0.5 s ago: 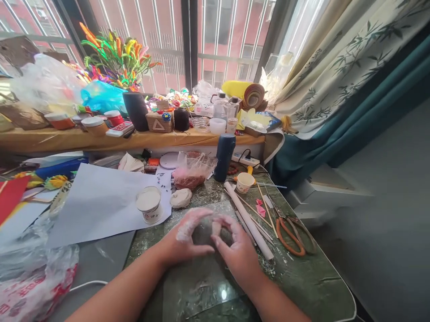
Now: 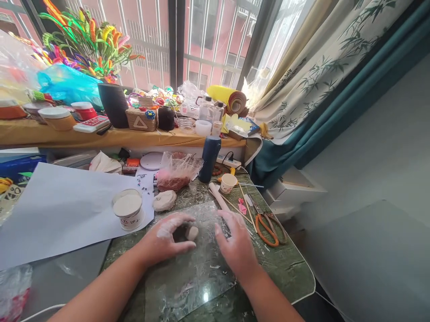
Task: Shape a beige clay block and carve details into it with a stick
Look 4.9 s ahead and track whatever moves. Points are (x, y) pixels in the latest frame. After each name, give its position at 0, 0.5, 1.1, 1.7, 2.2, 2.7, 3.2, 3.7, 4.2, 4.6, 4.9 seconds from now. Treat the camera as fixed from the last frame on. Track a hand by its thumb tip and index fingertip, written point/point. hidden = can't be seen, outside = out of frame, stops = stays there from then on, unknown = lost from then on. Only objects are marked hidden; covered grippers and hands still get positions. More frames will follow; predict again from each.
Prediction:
beige clay block: (193, 233) (193, 235) (193, 237) (193, 231) (191, 226) (198, 233) (195, 233) (195, 229) (159, 186) (185, 231) (171, 203)
pointed wooden carving stick: hidden hidden hidden (236, 213) (238, 226) (233, 226) (226, 230) (223, 233) (221, 234) (218, 238) (218, 239)
left hand: (192, 238)/(194, 221) (194, 243)/(201, 230) (194, 246)/(202, 230) (195, 239)/(199, 228) (198, 235)/(198, 218) (199, 244)/(201, 226) (193, 244)/(195, 229) (196, 231)/(197, 208) (175, 203)/(163, 181) (183, 244)/(182, 223) (173, 220)/(166, 204)
right hand: (217, 228)/(217, 214) (245, 224)/(243, 226) (244, 228)/(242, 229) (247, 223)/(244, 216) (239, 225)/(234, 217) (236, 225)/(229, 225) (228, 227)/(222, 229) (224, 228)/(219, 236) (222, 230)/(216, 236) (221, 233)/(214, 236) (219, 233)/(213, 235)

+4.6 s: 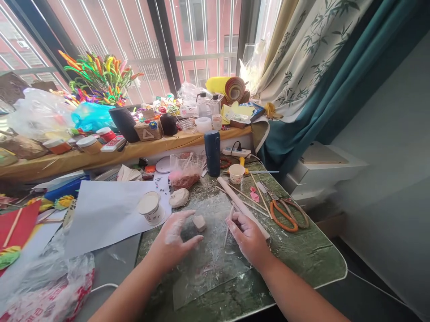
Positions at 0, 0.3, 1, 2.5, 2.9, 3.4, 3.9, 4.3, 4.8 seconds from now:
beige clay block: (199, 223) (178, 200) (208, 246) (190, 242) (187, 227) (195, 235) (203, 223) (205, 223) (211, 221)
left hand: (197, 234)/(194, 216) (179, 214)/(172, 201) (211, 256)/(209, 237) (176, 254)/(172, 233) (190, 234)/(188, 226) (198, 241)/(195, 223) (206, 226)/(206, 217) (209, 229)/(210, 216) (215, 231)/(215, 215)
right hand: (228, 222)/(224, 226) (228, 222)/(224, 225) (228, 222)/(225, 225) (228, 223)/(226, 228) (228, 222)/(225, 226) (227, 222)/(225, 225) (229, 221)/(226, 224) (233, 216)/(228, 219) (235, 214)/(234, 207)

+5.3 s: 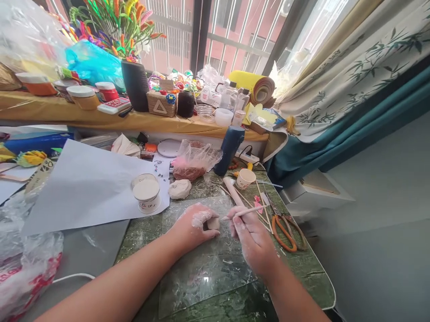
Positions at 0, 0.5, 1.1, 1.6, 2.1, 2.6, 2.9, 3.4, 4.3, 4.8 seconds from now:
pointed wooden carving stick: (234, 221) (229, 211) (218, 225) (220, 225) (221, 224) (223, 224) (224, 221) (224, 223) (223, 214) (223, 225)
left hand: (216, 234)/(218, 221) (217, 235)/(214, 228) (218, 237)/(214, 232) (220, 240)/(210, 235) (217, 235)/(212, 230) (217, 234)/(215, 229) (217, 233)/(213, 230) (216, 232)/(212, 229) (217, 235)/(218, 224) (217, 232)/(217, 229)

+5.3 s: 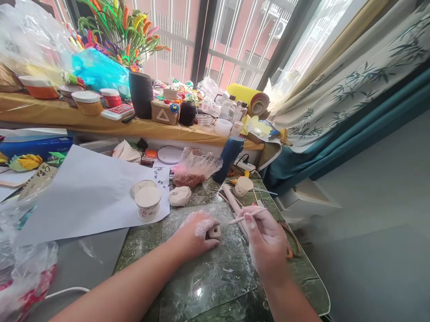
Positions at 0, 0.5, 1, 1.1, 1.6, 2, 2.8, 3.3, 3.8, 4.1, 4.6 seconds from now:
beige clay block: (214, 232) (216, 234) (214, 225) (208, 211) (210, 211) (223, 229) (215, 218) (221, 226) (221, 226) (216, 225) (215, 234)
pointed wooden carving stick: (246, 216) (235, 239) (235, 239) (234, 240) (238, 243) (238, 227) (238, 239) (235, 230) (234, 233) (244, 233) (249, 231)
left hand: (216, 246)/(220, 227) (218, 247)/(222, 231) (214, 234)/(218, 220) (211, 221)/(211, 208) (205, 202)/(217, 208) (223, 220)/(228, 224) (222, 224)/(219, 213) (222, 219)/(226, 221) (222, 220)/(226, 223) (220, 236)/(219, 218) (217, 245)/(220, 229)
right hand: (248, 219)/(242, 218) (243, 221)/(235, 228) (239, 220)/(233, 226) (238, 219)/(233, 225) (239, 218)/(234, 225) (227, 230)/(229, 223) (238, 219)/(235, 226) (221, 238)/(221, 218) (219, 236)/(219, 223) (242, 225)/(235, 224) (249, 231)/(242, 221)

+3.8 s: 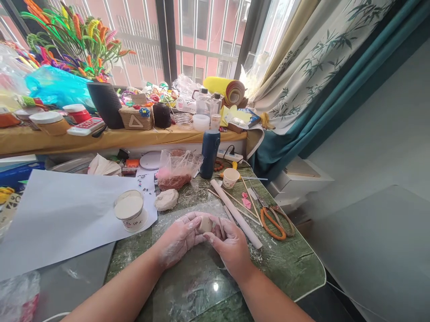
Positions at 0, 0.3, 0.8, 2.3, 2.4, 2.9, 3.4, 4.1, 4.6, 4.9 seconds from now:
pointed wooden carving stick: (221, 228) (230, 226) (234, 224) (249, 164) (239, 168) (235, 172) (245, 165) (214, 218) (216, 206) (240, 167)
left hand: (203, 219)/(211, 220) (208, 234)/(206, 216) (208, 243)/(209, 227) (206, 242)/(207, 231) stops
right hand: (205, 235)/(206, 221) (227, 219)/(221, 219) (234, 224)/(227, 215) (242, 169)/(242, 167) (240, 164)/(239, 164) (233, 167)/(234, 169) (248, 161)/(248, 163) (221, 208)/(219, 211) (216, 206)/(214, 206) (238, 167)/(238, 165)

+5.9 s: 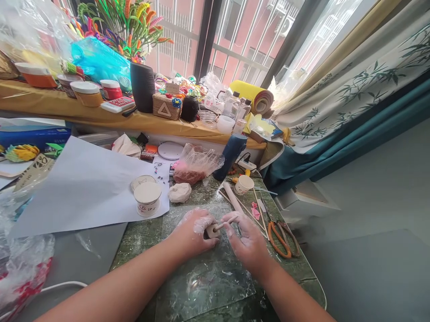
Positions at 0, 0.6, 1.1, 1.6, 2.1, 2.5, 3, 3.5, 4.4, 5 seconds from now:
beige clay block: (212, 231) (213, 230) (213, 231) (213, 230) (212, 230) (208, 229) (212, 229) (212, 242) hidden hidden
pointed wooden carving stick: (226, 223) (260, 176) (264, 187) (229, 224) (223, 232) (222, 236) (228, 216) (220, 231) hidden hidden
left hand: (216, 241)/(214, 231) (214, 241)/(215, 230) (215, 240)/(215, 230) (215, 240)/(215, 230) (214, 239)/(214, 230) (211, 236)/(213, 232) (213, 243)/(217, 223) (212, 225)/(209, 220) (271, 287)/(280, 243) (265, 244)/(256, 203)
right hand: (225, 226)/(221, 224) (258, 176)/(256, 174) (277, 180)/(268, 180) (233, 220)/(227, 220) (220, 237)/(219, 224) (216, 236)/(211, 229) (238, 223)/(235, 216) (236, 232)/(230, 225) (262, 241)/(223, 215) (270, 214)/(237, 195)

